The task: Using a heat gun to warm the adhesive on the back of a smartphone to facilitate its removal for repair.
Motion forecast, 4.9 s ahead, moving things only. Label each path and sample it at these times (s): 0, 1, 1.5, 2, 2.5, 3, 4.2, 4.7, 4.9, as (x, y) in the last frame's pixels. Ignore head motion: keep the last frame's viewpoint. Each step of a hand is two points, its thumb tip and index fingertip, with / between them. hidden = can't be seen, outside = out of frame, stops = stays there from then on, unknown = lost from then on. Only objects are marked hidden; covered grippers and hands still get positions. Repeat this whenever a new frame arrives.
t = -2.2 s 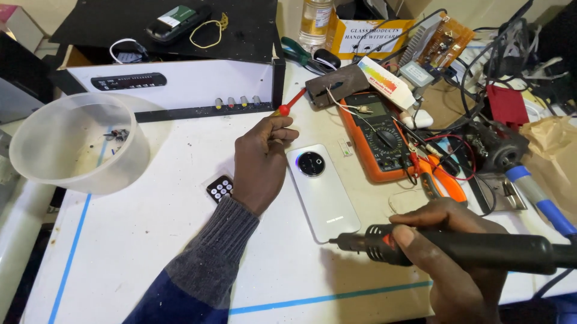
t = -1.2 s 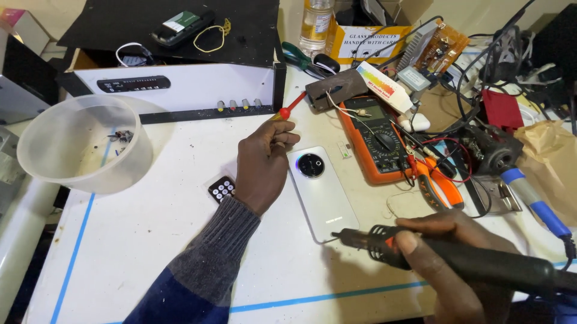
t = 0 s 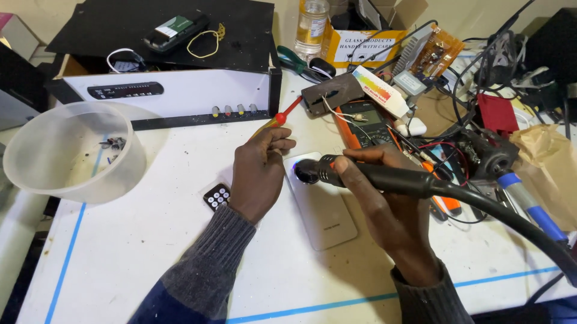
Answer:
black heat gun: (370, 176) (379, 169) (355, 176) (424, 234) (461, 250) (461, 239) (377, 164) (374, 165) (382, 164)
left hand: (269, 156)/(290, 135) (263, 155)/(282, 123) (268, 148)/(285, 124) (268, 152)/(286, 126) (271, 153)/(290, 129) (273, 153)/(292, 135) (269, 152)/(289, 132) stops
right hand: (343, 160)/(345, 157) (357, 153)/(361, 152) (331, 163)/(332, 158) (383, 217)/(384, 225) (418, 230)/(413, 228) (427, 216)/(426, 218) (355, 147)/(360, 146) (350, 149)/(353, 150) (361, 147)/(365, 150)

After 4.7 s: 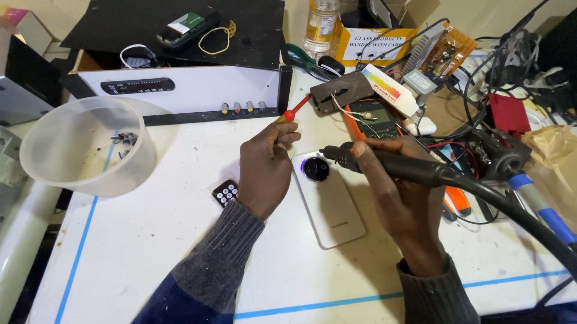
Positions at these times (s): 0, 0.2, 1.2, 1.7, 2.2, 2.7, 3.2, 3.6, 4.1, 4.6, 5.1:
black heat gun: (385, 163) (393, 162) (483, 268) (406, 223) (359, 173) (379, 168) (421, 174) (442, 191) (474, 252) (464, 261) (472, 254)
left hand: (276, 149)/(297, 127) (277, 151)/(297, 125) (279, 150)/(298, 131) (277, 150)/(298, 129) (273, 152)/(296, 128) (289, 151)/(300, 125) (336, 182)/(329, 149) (338, 176)/(334, 155) (291, 123)/(294, 124) (280, 133)/(285, 124) (277, 133)/(283, 125)
right hand: (361, 147)/(363, 147) (372, 144)/(376, 148) (443, 242)/(439, 237) (373, 205)/(372, 203) (334, 160)/(337, 155) (353, 151)/(360, 150) (400, 155)/(402, 158) (416, 169)/(414, 171) (431, 232)/(426, 231) (419, 238)/(411, 240) (437, 241)/(423, 236)

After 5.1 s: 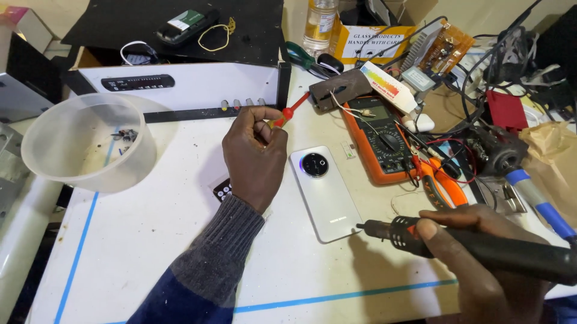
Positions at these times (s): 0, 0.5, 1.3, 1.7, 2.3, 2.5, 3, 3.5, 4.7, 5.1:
black heat gun: (467, 246) (405, 217) (374, 159) (373, 159) (385, 156) (369, 162) (391, 186) (362, 165) (476, 216) (485, 227)
left hand: (275, 129)/(282, 121) (273, 129)/(281, 120) (270, 125)/(275, 115) (271, 124)/(274, 114) (271, 124)/(274, 113) (272, 124)/(275, 114) (271, 124)/(274, 113) (271, 124)/(274, 113) (340, 186)/(330, 149) (355, 219)/(328, 146)
right hand: (433, 233)/(419, 230) (369, 201)/(372, 195) (351, 144)/(352, 142) (349, 143)/(352, 142) (363, 139)/(369, 142) (345, 146)/(348, 147) (362, 169)/(361, 178) (338, 149)/(339, 151) (439, 190)/(439, 192) (466, 203)/(451, 211)

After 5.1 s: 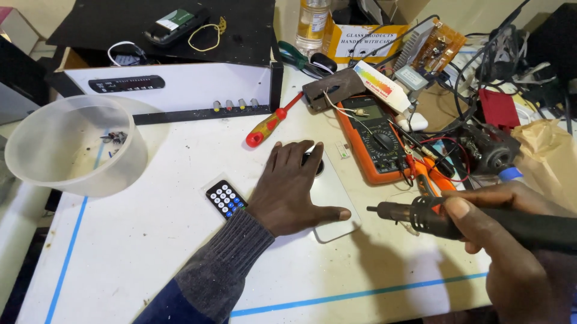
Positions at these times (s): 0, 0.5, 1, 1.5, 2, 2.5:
black heat gun: (478, 224) (448, 181) (387, 152) (380, 181) (446, 255) (485, 238)
left hand: (350, 218)/(321, 146) (313, 167)/(317, 141) (283, 145)/(298, 122) (261, 114)/(265, 102) (264, 117)/(268, 104) (271, 118)/(275, 108)
right hand: (459, 201)/(444, 209) (416, 158)/(413, 164) (360, 134)/(362, 138) (349, 168)/(348, 167) (405, 235)/(390, 238) (442, 215)/(440, 212)

